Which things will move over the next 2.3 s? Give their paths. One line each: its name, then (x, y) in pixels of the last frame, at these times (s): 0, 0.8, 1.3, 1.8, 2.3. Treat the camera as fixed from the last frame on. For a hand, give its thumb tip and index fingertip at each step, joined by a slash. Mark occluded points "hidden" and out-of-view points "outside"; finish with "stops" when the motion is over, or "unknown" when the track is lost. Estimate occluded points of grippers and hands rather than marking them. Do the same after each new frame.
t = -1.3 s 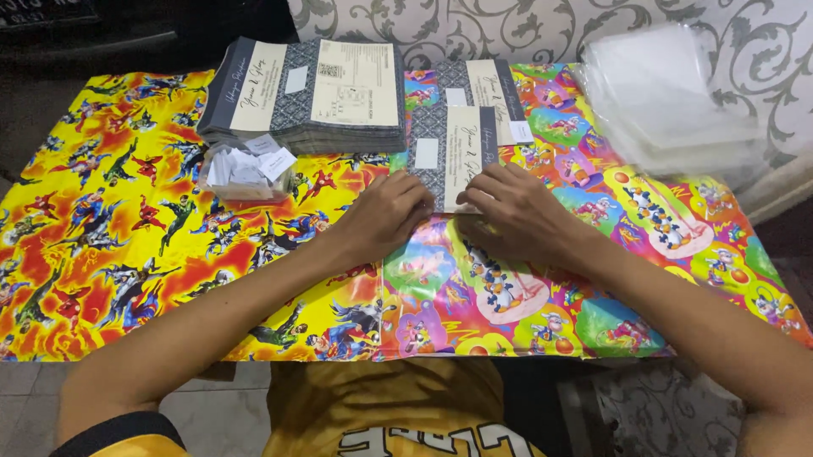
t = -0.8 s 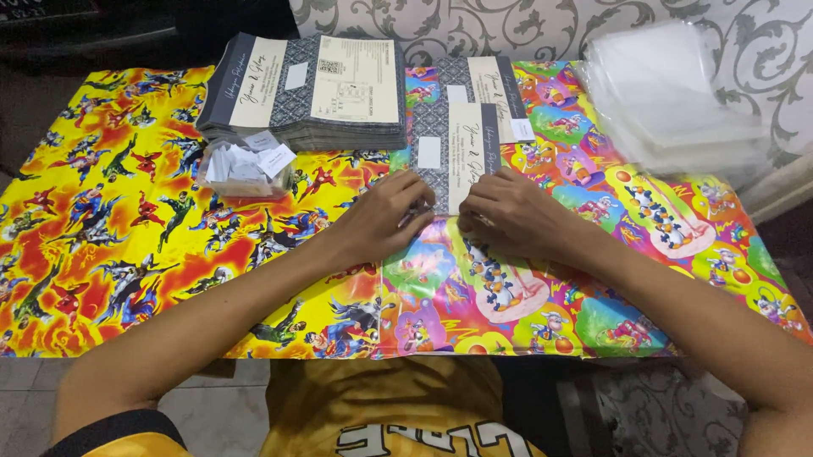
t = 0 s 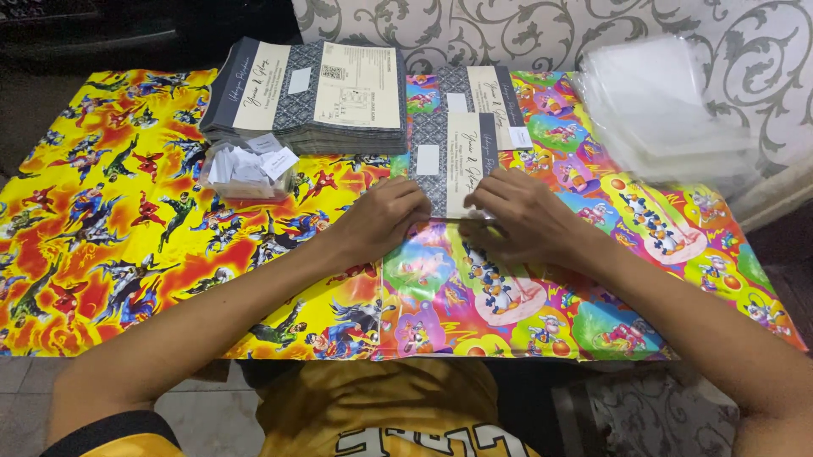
right hand: (468, 229)/(470, 210) (473, 222)/(478, 220) (485, 237)/(481, 223) (479, 218)/(486, 217) (472, 214)/(504, 210)

